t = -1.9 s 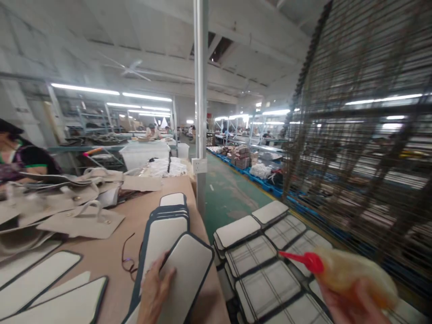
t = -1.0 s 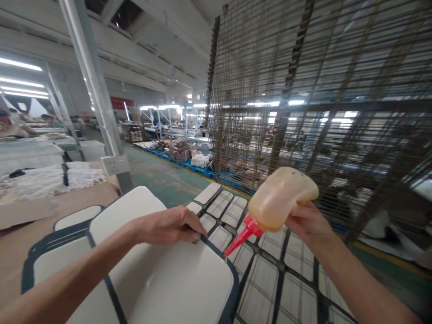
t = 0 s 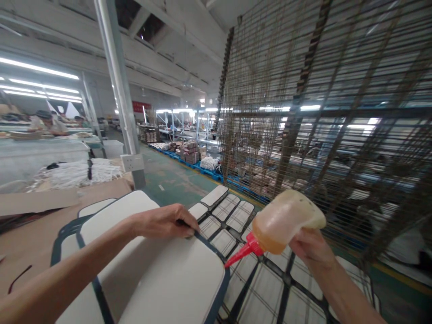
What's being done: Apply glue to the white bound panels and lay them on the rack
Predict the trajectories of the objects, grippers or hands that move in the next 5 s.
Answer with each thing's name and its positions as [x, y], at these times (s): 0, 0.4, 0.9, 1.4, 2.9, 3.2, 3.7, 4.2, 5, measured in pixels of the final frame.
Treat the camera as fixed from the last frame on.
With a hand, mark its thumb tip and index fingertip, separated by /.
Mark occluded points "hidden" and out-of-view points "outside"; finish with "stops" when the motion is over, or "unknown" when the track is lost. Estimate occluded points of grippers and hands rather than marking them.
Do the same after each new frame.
squeeze glue bottle with red nozzle: [282, 223] [282, 229] [277, 225] [272, 233] [274, 231] [270, 218] [262, 211] [251, 219] [254, 232]
white panel with dark binding: [155, 268] [151, 261] [148, 268] [152, 270] [168, 252] [180, 248] [181, 245] [176, 250] [180, 249]
left hand: [196, 236]/[195, 245] [190, 228]/[183, 235] [186, 224]/[177, 230] [186, 220]/[175, 226] [179, 214]/[171, 220] [180, 215]/[172, 223] [177, 217]/[173, 224] [178, 214]/[173, 220] [188, 200]/[180, 205]
right hand: [291, 228]/[283, 200] [288, 232]/[290, 207] [283, 230]/[286, 207] [278, 239]/[276, 222] [275, 232]/[284, 216] [271, 220]/[281, 209] [263, 212]/[271, 203] [253, 219]/[260, 210] [256, 233]/[263, 214]

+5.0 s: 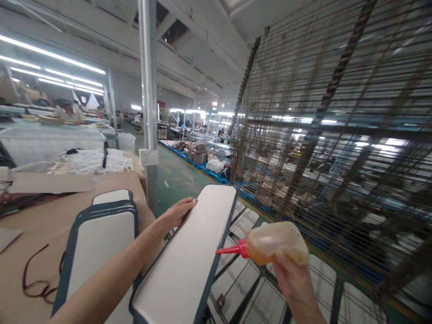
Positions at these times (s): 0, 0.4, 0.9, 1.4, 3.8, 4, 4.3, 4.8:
squeeze glue bottle with red nozzle: [273, 245] [278, 253] [279, 262] [276, 263] [238, 236] [244, 235] [250, 238] [251, 258]
white panel with dark binding: [190, 250] [196, 249] [197, 242] [195, 235] hidden [221, 211] [233, 217] [213, 226]
right hand: [276, 247]/[282, 227] [282, 258]/[287, 232] [283, 269]/[284, 240] [280, 270]/[283, 248] [245, 236]/[240, 232] [252, 235]/[250, 231] [258, 239]/[255, 234] [263, 260]/[257, 252]

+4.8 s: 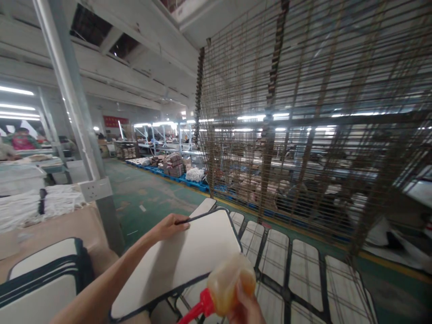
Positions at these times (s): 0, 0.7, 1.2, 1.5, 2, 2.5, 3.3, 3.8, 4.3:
squeeze glue bottle with red nozzle: [228, 284] [261, 228] [263, 239] [267, 249] [271, 255] [266, 255] [250, 254] [244, 261] [239, 271]
white panel with dark binding: [182, 257] [134, 283] [128, 285] [126, 286] [126, 284] [138, 290] [155, 292] [156, 293] [156, 289]
left hand: [190, 227]/[192, 229] [166, 237]/[177, 241] [158, 242]/[170, 237] [155, 239]/[168, 238] [149, 237]/[160, 237] [153, 243]/[163, 239] [159, 245]/[169, 237] [160, 242]/[168, 237] [162, 238]/[166, 236]
right hand: [240, 283]/[235, 273] [265, 230]/[270, 214] [268, 245]/[270, 214] [272, 257]/[273, 222] [272, 263]/[277, 230] [266, 256]/[277, 235] [249, 258]/[258, 235] [243, 264]/[253, 238] [239, 274]/[246, 250]

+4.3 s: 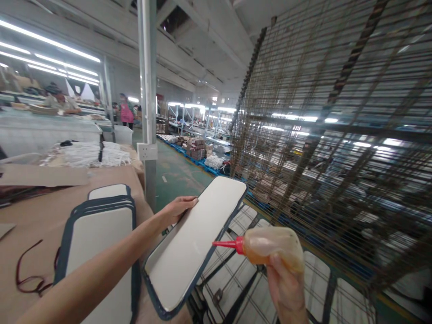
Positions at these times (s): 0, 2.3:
white panel with dark binding: [194, 238] [202, 233]

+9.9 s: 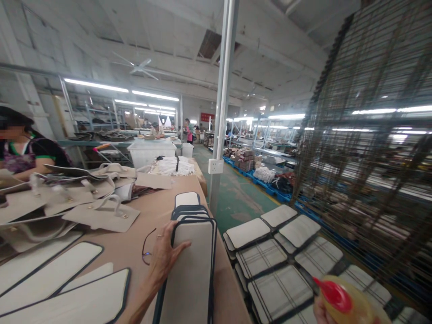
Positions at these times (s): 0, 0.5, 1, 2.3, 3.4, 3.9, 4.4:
white panel with dark binding: [189, 274] [195, 283] outside outside outside outside outside
left hand: [186, 238]/[177, 222] [178, 276]/[176, 259] [240, 311]/[234, 295] unknown

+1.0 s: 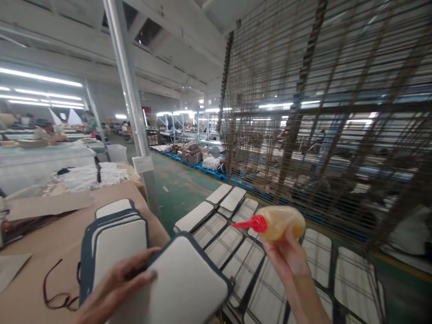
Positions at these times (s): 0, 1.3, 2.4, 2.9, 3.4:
squeeze glue bottle with red nozzle: [278, 223] [315, 200] [300, 202] [305, 205] [321, 204]
white panel with dark binding: [175, 293] [239, 268] [226, 262] [223, 258] [219, 250]
left hand: [154, 274]/[156, 267] [266, 251]/[270, 259] [250, 244]/[255, 251] [248, 239]/[252, 247] [244, 222]/[238, 233]
right hand: [289, 221]/[281, 212] [338, 202]/[300, 175] [317, 205]/[290, 184] [318, 206]/[295, 185] [333, 210]/[324, 191]

